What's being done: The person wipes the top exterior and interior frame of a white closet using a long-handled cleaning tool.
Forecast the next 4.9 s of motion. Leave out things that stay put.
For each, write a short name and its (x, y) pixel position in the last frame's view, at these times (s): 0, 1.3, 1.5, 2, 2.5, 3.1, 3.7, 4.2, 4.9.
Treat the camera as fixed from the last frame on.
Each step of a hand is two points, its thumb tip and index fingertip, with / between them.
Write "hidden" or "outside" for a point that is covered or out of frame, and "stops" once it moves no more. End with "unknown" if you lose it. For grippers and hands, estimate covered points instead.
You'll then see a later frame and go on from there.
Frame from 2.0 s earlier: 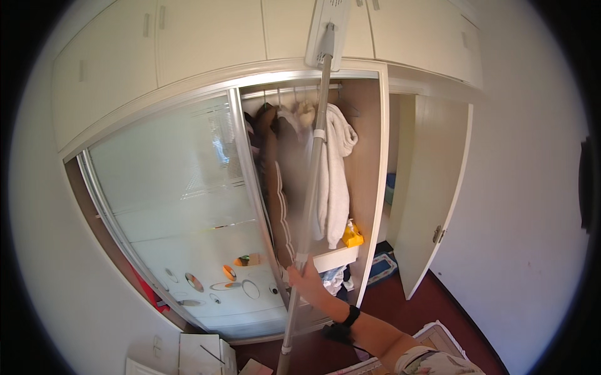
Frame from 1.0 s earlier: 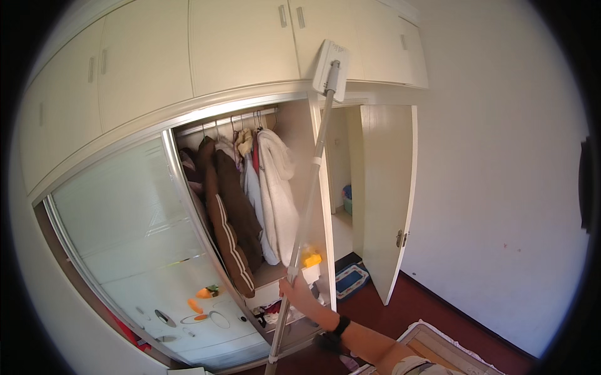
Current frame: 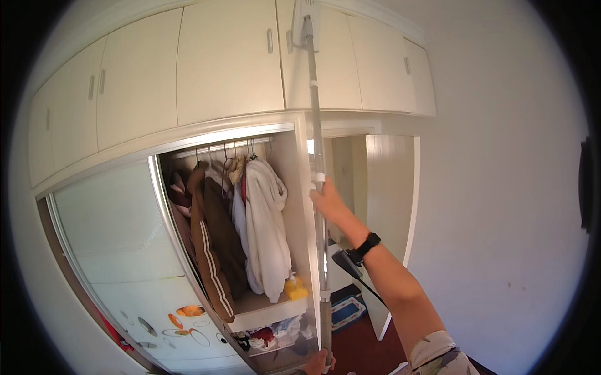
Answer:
long-handled flat mop: (318, 159) (345, 151) (355, 141) (373, 172) (380, 162) (386, 158) (387, 158) (375, 119) (353, 126)
left hand: (325, 350)/(329, 361) (365, 339)/(372, 351) (382, 332)/(385, 342) (408, 358)/(404, 362) (424, 350)/(418, 355) (433, 350)/(428, 350) (425, 354)/(419, 356) (406, 322)/(403, 323) (391, 334)/(388, 333)
right hand: (312, 191)/(317, 185) (344, 180)/(353, 173) (356, 168)/(364, 161) (372, 197)/(372, 190) (383, 181)/(385, 171) (389, 177)/(394, 165) (385, 181)/(392, 165) (371, 138)/(374, 127) (352, 148)/(358, 132)

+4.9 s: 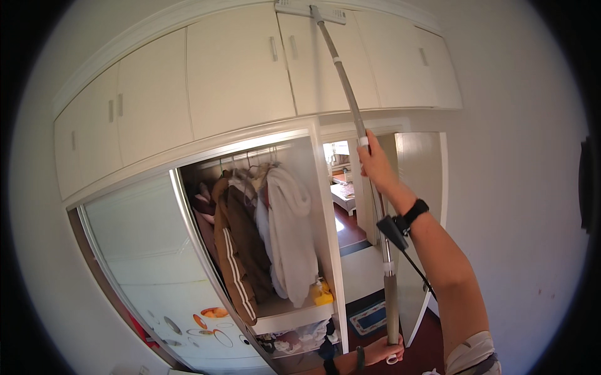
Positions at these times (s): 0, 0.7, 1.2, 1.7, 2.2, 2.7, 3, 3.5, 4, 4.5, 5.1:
long-handled flat mop: (361, 129) (341, 140) (338, 180) (318, 175) (311, 155) (318, 157) (322, 201) (341, 154) (322, 223) (341, 163) (306, 197)
left hand: (401, 349)/(399, 348) (392, 353)/(389, 353) outside outside (368, 365)/(359, 366) (342, 364)/(333, 366) outside (316, 361)/(309, 368) outside (284, 358)/(290, 367) (247, 374)/outside
right hand: (361, 153)/(368, 135) (344, 165)/(351, 145) (334, 211)/(343, 186) (318, 200)/(324, 175) (312, 175)/(322, 153) (311, 181)/(322, 160) (312, 225)/(328, 207) (337, 173)/(354, 157) (307, 249)/(324, 234) (333, 182)/(349, 168) (290, 220)/(307, 203)

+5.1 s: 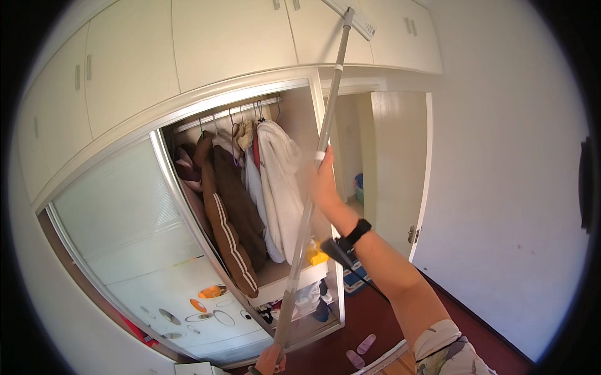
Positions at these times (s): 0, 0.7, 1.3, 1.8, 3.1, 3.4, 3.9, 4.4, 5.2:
long-handled flat mop: (323, 142) (305, 127) (273, 120) (271, 150) (320, 143) (319, 184) (317, 144) (225, 166) (259, 182)
left hand: (278, 354)/(282, 359) (241, 355)/(248, 369) (201, 350)/(209, 366) (210, 366)/outside (284, 355)/(291, 368) (274, 370)/outside (255, 373)/outside outside outside
right hand: (311, 167)/(326, 149) (285, 148)/(307, 135) (256, 142)/(280, 124) (248, 177)/(266, 156) (307, 168)/(320, 147) (304, 218)/(320, 195) (295, 171)/(305, 166) (202, 186)/(215, 181) (232, 207)/(237, 198)

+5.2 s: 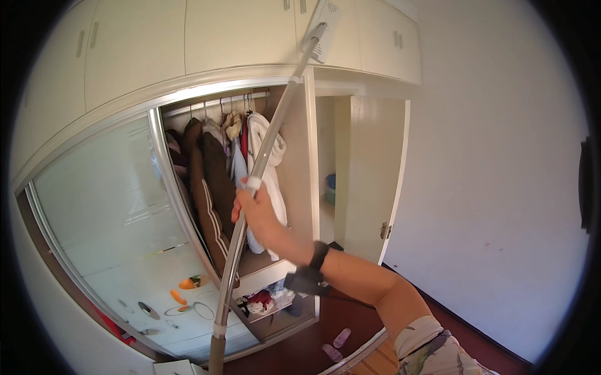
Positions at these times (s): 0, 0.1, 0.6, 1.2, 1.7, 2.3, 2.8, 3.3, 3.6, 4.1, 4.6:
long-handled flat mop: (261, 165) (257, 167) (283, 164) (292, 157) (313, 108) (324, 104) (328, 138) (323, 156) (307, 143) (240, 144) (241, 146)
left hand: outside outside (265, 362)/(256, 356) (279, 343)/(275, 340) (288, 309)/(284, 312) (291, 293)/(286, 297) (297, 322)/(292, 318) (299, 340)/(293, 339) (293, 349)/(288, 347) (261, 352)/(257, 350) (262, 352)/(256, 345)
right hand: (239, 186)/(242, 178) (237, 188)/(241, 181) (271, 184)/(274, 178) (287, 175)/(290, 170) (303, 129)/(305, 131) (312, 122)/(314, 123) (320, 156)/(321, 154) (316, 176)/(316, 175) (296, 169)/(296, 166) (229, 177)/(232, 172) (225, 179)/(229, 174)

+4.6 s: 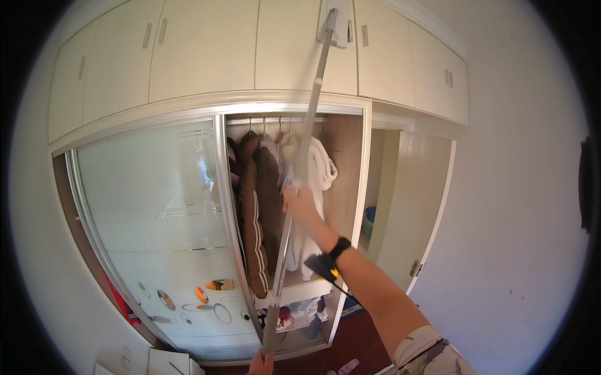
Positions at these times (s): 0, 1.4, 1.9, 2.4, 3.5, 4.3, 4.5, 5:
long-handled flat mop: (300, 167) (281, 153) (216, 184) (274, 147) (258, 79) (352, 97) (366, 109) (394, 136)
left hand: (274, 362)/(270, 355) (260, 362)/(258, 359) outside (268, 366)/(262, 359) (138, 296)/(130, 297) (241, 281)/(229, 284) (272, 281)/(259, 283) (317, 296)/(313, 299)
right hand: (284, 194)/(288, 190) (265, 177)/(269, 174) (208, 218)/(212, 210) (259, 173)/(262, 168) (239, 88)/(235, 91) (332, 103)/(329, 106) (349, 115)/(345, 118) (381, 141)/(378, 146)

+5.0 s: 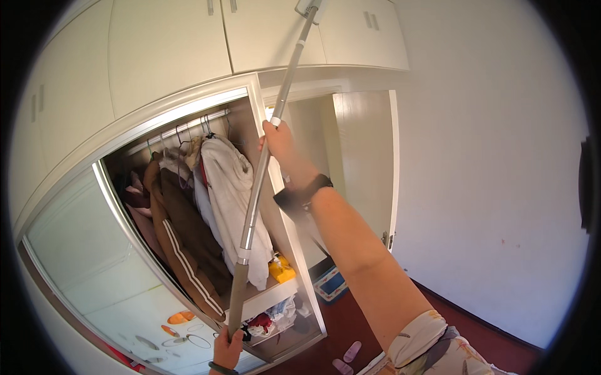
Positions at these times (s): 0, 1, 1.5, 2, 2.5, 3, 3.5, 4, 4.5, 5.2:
long-handled flat mop: (279, 111) (301, 275) (288, 277) (320, 270) (334, 222) (342, 187) (331, 166) (341, 149) (365, 116) (348, 114)
left hand: (239, 333)/(240, 335) (288, 370)/(293, 374) (298, 362)/(301, 365) (313, 361)/(315, 366) (332, 353)/(333, 355) (349, 350)/(352, 354) (359, 358)/(356, 357) (383, 335)/(385, 337) (382, 304)/(380, 301) (377, 308)/(379, 312)
right hand: (266, 122)/(266, 130) (305, 171)/(302, 179) unknown

